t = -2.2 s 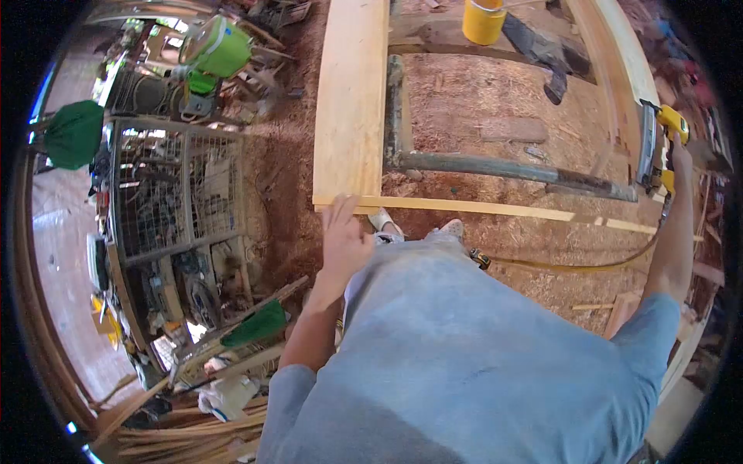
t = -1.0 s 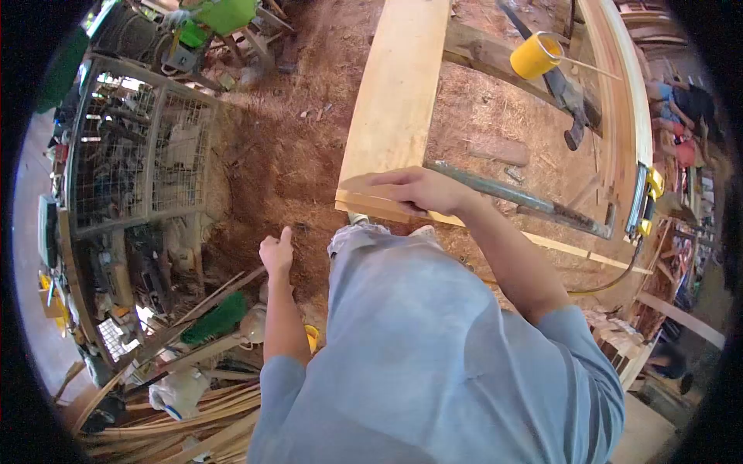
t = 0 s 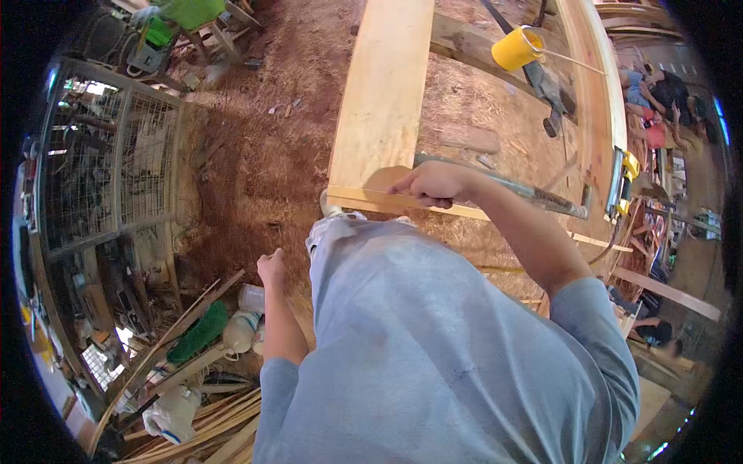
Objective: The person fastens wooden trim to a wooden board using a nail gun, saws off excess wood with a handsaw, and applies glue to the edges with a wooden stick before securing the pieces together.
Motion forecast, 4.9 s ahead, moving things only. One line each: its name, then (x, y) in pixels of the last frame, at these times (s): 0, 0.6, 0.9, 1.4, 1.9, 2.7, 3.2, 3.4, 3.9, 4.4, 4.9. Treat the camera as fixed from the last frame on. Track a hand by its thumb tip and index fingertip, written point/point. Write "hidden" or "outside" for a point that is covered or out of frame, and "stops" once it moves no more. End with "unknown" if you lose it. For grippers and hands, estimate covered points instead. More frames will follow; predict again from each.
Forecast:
left hand: (279, 248)/(276, 257) (304, 157)/(291, 148) (279, 152)/(274, 150) (263, 115)/(258, 114) (286, 113)/(284, 110) (382, 190)/(398, 181) (341, 202)/(359, 193) (344, 173)/(371, 146) (353, 144)/(376, 116) (343, 219)/(357, 195) (388, 224)/(398, 209)
right hand: (421, 194)/(394, 193) (430, 170)/(422, 179) (390, 187)/(373, 188) (384, 202)/(375, 193) (400, 211)/(409, 195) (394, 220)/(388, 227) (382, 223)/(402, 222) (388, 220)/(417, 215) (350, 215)/(383, 201) (347, 251)/(338, 250) (454, 274)/(450, 268)

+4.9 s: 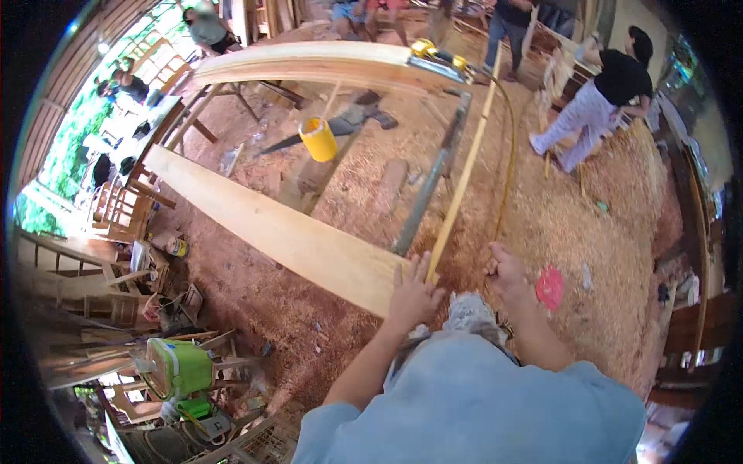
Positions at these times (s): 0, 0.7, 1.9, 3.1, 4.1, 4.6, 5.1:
handsaw with dark handle: (344, 124) (344, 124) (524, 178) (455, 270) (495, 284) (481, 278) (456, 278)
long thin wooden trim strip: (469, 165) (469, 165) (469, 165) (469, 165) (460, 143) (455, 147) (459, 137)
left hand: (441, 288)/(432, 277) (431, 275)/(409, 291) (402, 323)/(389, 326) unknown
right hand: (495, 241)/(489, 244) (383, 102)/(391, 97) (574, 240)/(567, 235) (492, 291)/(479, 268) (527, 304)/(514, 279) (504, 292)/(495, 259) (496, 304)/(485, 274)

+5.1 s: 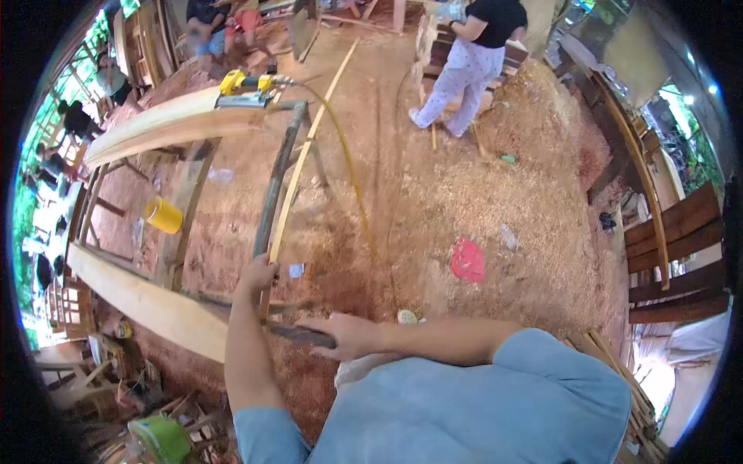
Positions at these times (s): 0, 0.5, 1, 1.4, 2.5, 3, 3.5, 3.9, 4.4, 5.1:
handsaw with dark handle: (276, 328) (307, 332) (334, 327) (469, 294) (469, 302) (470, 285) (471, 271) (439, 187) (304, 126) (190, 175)
long thin wooden trim strip: (305, 151) (315, 185) (325, 176) (325, 194) (234, 260) stops
long pale board with end trim: (145, 304) (145, 304) (145, 304) (145, 304) (145, 304) (145, 304) (145, 304) (140, 286) (142, 297) (125, 280)
left hand: (279, 260)/(278, 260) (278, 268)/(277, 262) (295, 261)/(280, 262) (312, 320)/(300, 328) (253, 386)/(252, 393) unknown
right hand: (319, 348)/(299, 319) (350, 345)/(330, 320) (374, 346)/(351, 318) (486, 307)/(472, 285) (479, 308)/(483, 297) unknown

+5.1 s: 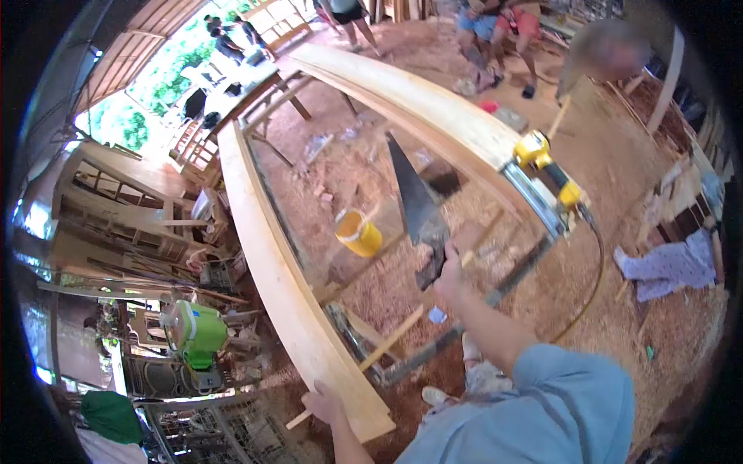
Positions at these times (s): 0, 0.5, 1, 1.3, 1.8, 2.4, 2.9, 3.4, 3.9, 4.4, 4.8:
yellow nail gun: (546, 176) (546, 176) (546, 176) (544, 175) (607, 207) (571, 199) (568, 187) (569, 232) (572, 237) (565, 214) (565, 214)
long pale board with end trim: (273, 278) (269, 268) (279, 271) (286, 273) (290, 285) (284, 261) (281, 272) (276, 295) (284, 281) (279, 320) (263, 339)
left hand: (318, 380)/(318, 393) (321, 386)/(322, 399) (319, 386)/(323, 399) (317, 384)/(319, 398) (317, 382)/(313, 391) (318, 393)/(307, 395) (315, 390)/(319, 405) (334, 392)/(333, 398) (333, 392)/(326, 400) (358, 419)/(346, 412) (361, 420)/(352, 412)
right hand: (447, 238)/(436, 243) (419, 244)/(414, 249) (466, 263)/(465, 254) (566, 183)/(575, 177) (614, 223)/(617, 226) (570, 215)/(571, 222) (560, 218)/(565, 214) (562, 247)/(563, 244) (564, 269)/(558, 276) (544, 327)/(543, 329) (391, 406)/(392, 390)

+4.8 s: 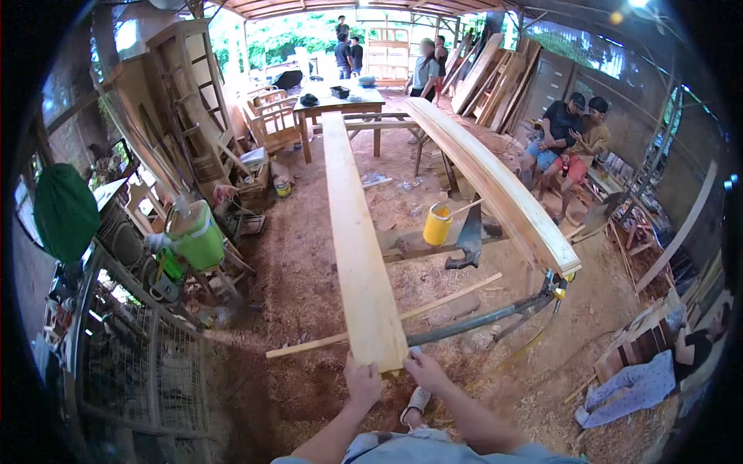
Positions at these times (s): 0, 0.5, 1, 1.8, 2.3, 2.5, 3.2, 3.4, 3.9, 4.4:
long pale board with end trim: (354, 238) (360, 240) (356, 262) (422, 328) (422, 341) (411, 336) (508, 302) (531, 285) (524, 240) (510, 213)
left hand: (375, 363)/(366, 355) (368, 362)/(364, 362) (362, 396)/(357, 406) (419, 416)/(416, 423) (409, 355)/(416, 349) (409, 361)/(423, 356) (537, 316)/(547, 318) (553, 301)/(559, 303) (539, 254)/(532, 256) (520, 211)/(507, 211)
right hand: (408, 360)/(411, 348) (389, 362)/(401, 358) (410, 400)/(404, 402) outside outside outside outside outside (601, 413)/(597, 412) (596, 325)/(596, 323)

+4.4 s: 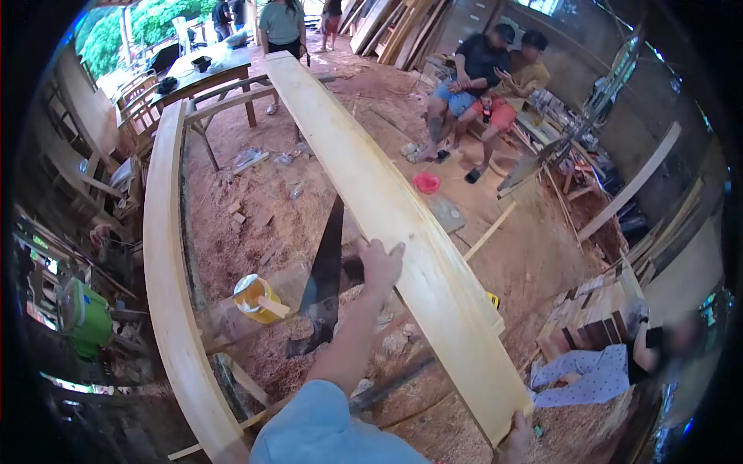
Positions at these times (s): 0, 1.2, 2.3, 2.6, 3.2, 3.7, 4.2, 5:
long pale board with end trim: (392, 223) (375, 171) (391, 154) stops
long pale wooden board: (168, 290) (168, 290) (180, 307) (179, 302) (190, 314) (193, 327) (211, 369) (181, 355)
left hand: (399, 242)/(377, 240) (468, 311)/(451, 306) (237, 442)/(219, 437) (250, 458)/(225, 442) outside/(234, 459) outside outside outside
right hand: (517, 408)/(520, 396) (502, 321)/(495, 312) (379, 460)/(379, 463) outside (260, 442)/(273, 439) (269, 458)/(285, 452) outside outside

